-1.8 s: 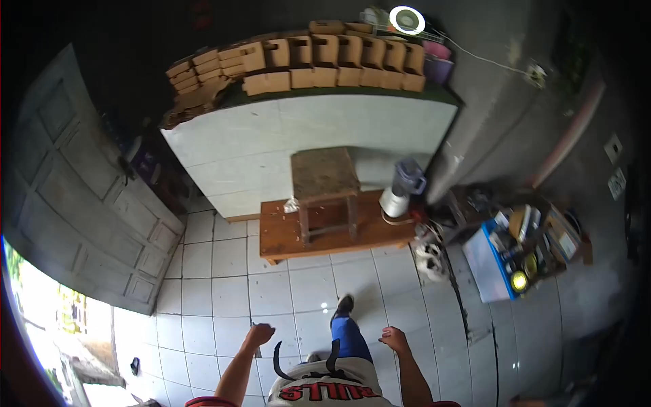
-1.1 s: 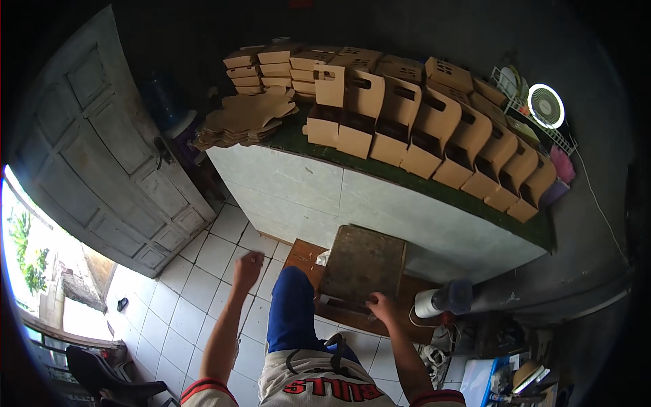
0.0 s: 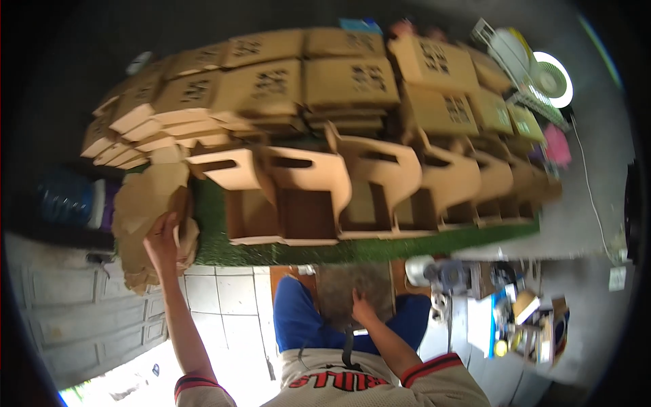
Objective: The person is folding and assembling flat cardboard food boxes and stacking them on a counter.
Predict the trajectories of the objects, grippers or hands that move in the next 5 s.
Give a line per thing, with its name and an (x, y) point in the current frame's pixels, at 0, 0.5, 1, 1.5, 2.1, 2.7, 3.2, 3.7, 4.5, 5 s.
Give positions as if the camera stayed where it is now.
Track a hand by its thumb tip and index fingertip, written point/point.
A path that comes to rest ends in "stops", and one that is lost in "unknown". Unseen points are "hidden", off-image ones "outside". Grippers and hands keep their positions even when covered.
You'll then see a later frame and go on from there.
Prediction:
brown cardboard food box blank: (153, 203) (135, 199) (126, 240) (287, 256) (456, 241) (441, 241) (436, 236) (433, 234) (401, 239) (405, 260)
small wooden stool: (354, 292) (352, 267) (353, 269) (360, 277) stops
left hand: (169, 216)/(169, 214) (96, 206)/(97, 202) (109, 343)/(106, 326) outside/(198, 401) (429, 355)/(433, 237) (456, 334)/(448, 263) (447, 309)/(439, 256) (443, 299)/(435, 255) (426, 292)/(412, 254) (430, 312)/(418, 269)
right hand: (352, 311)/(353, 287) (359, 282)/(355, 277) (356, 282)/(352, 270) (399, 364)/(412, 379) (464, 313)/(476, 297) (476, 315)/(478, 297) (477, 312)/(471, 299) (475, 290)/(481, 278) (445, 274)/(464, 258) (454, 293)/(478, 290)

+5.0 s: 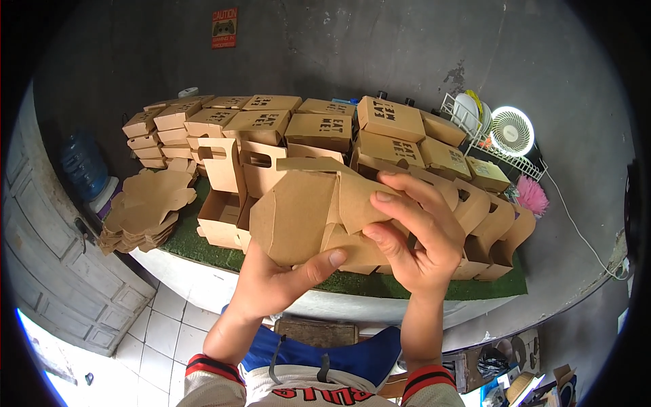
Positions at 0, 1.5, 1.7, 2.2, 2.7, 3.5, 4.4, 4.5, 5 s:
brown cardboard food box blank: (320, 214) (306, 189) (291, 168) (326, 217) (327, 190) (301, 208) (295, 244) stops
left hand: (339, 258)/(322, 202) (296, 241)/(284, 177) (273, 223)/(253, 160) (287, 285)/(284, 276) (257, 222)/(264, 180) (301, 270)/(289, 216) (296, 299)/(291, 232) (295, 304)/(294, 237) (293, 303)/(288, 231)
right hand: (362, 228)/(373, 196) (334, 248)/(326, 212) (302, 237)/(292, 217) (407, 209)/(389, 146) (339, 261)/(344, 268) (350, 240)/(349, 213) (336, 252)/(337, 228) (336, 251)/(340, 224) (341, 249)/(342, 228)

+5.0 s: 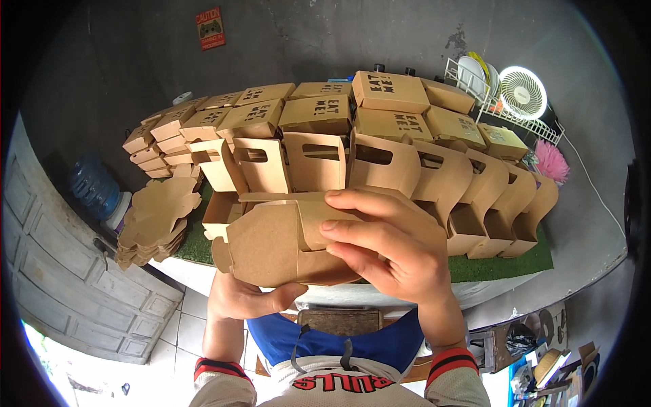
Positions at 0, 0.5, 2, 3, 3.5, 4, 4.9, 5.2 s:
brown cardboard food box blank: (290, 242) (294, 228) (280, 238) (572, 256) (555, 223) (551, 218) stops
brown cardboard food box blank: (159, 212) (159, 212) (159, 212) (159, 212) (159, 212) (159, 212) (154, 208) (111, 173)
left hand: (295, 304)/(284, 230) (302, 301)/(277, 222) (292, 291)/(253, 221) (527, 294)/(551, 228) (312, 94)/(313, 52) (126, 140)/(119, 114) (164, 203)/(165, 198) (69, 193)/(73, 190)
right hand: (336, 247)/(331, 226) (326, 259)/(335, 233) (332, 297)/(341, 269) (503, 280)/(555, 254) (531, 228)/(551, 233) (539, 258)/(551, 258) (417, 312)/(419, 309) (417, 314)/(415, 317)

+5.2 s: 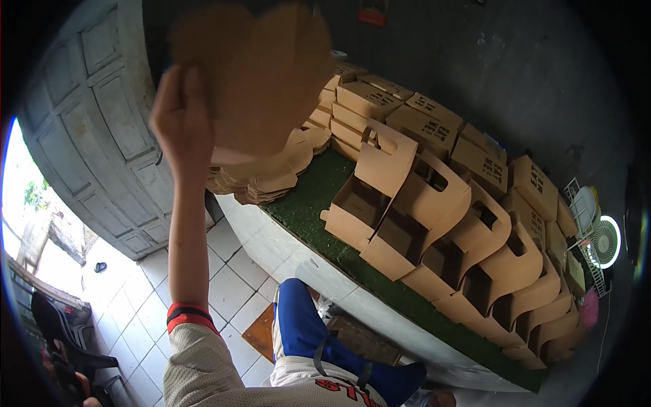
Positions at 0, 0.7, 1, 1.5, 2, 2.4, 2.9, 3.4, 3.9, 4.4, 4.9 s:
brown cardboard food box blank: (249, 81) (567, 237) (560, 275) (557, 265) (494, 279) (491, 263) (475, 282) (473, 285) (473, 279) (472, 276) (474, 268)
left hand: (193, 68)/(198, 69) (624, 267)/(612, 268) unknown
right hand: (429, 372)/(424, 372) (531, 329)/(588, 303) unknown

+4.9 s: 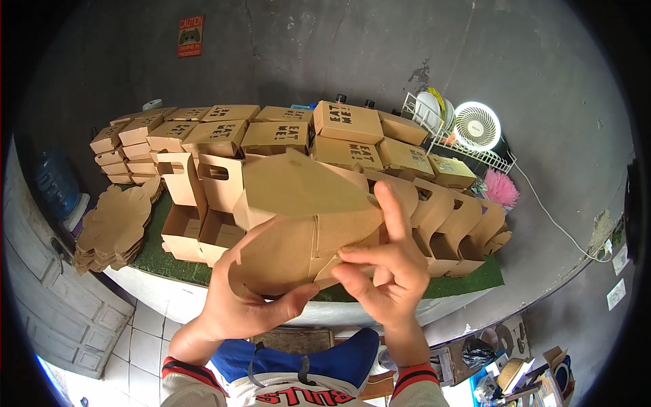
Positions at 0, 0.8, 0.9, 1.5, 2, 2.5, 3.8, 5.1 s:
brown cardboard food box blank: (305, 224) (306, 229) (307, 228) (310, 236) (311, 233) (301, 237) (314, 252) (357, 222)
left hand: (307, 300)/(293, 217) (307, 290)/(296, 236) (309, 288)/(296, 232) (318, 295)/(310, 254) (311, 282)/(299, 237) (302, 290)/(276, 232) (308, 292)/(294, 244) (247, 231)/(257, 192)
right hand: (329, 272)/(344, 252) (332, 261)/(355, 265) (334, 261)/(355, 262) (341, 266)/(358, 268) (333, 264)/(349, 254) (319, 294)/(325, 264) (328, 307)/(336, 279) (393, 280)/(411, 224)

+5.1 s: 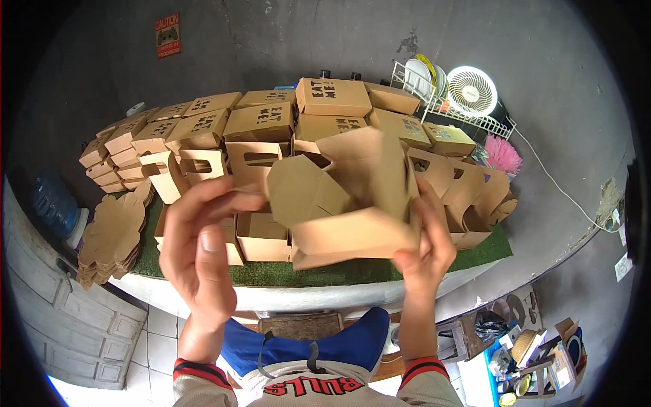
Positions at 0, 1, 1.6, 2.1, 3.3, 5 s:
brown cardboard food box blank: (346, 201) (347, 220) (330, 235) (300, 216) (290, 235) (294, 253)
left hand: (215, 227)/(227, 183) (305, 271)/(311, 198) (300, 286)/(310, 168) (286, 279)/(250, 170) (287, 274)/(245, 199) (295, 282)/(259, 193)
right hand: (389, 263)/(406, 199) (361, 231)/(325, 245) (347, 239)/(325, 239) (385, 305)/(398, 261) (309, 263)/(319, 243) (313, 280)/(315, 234)

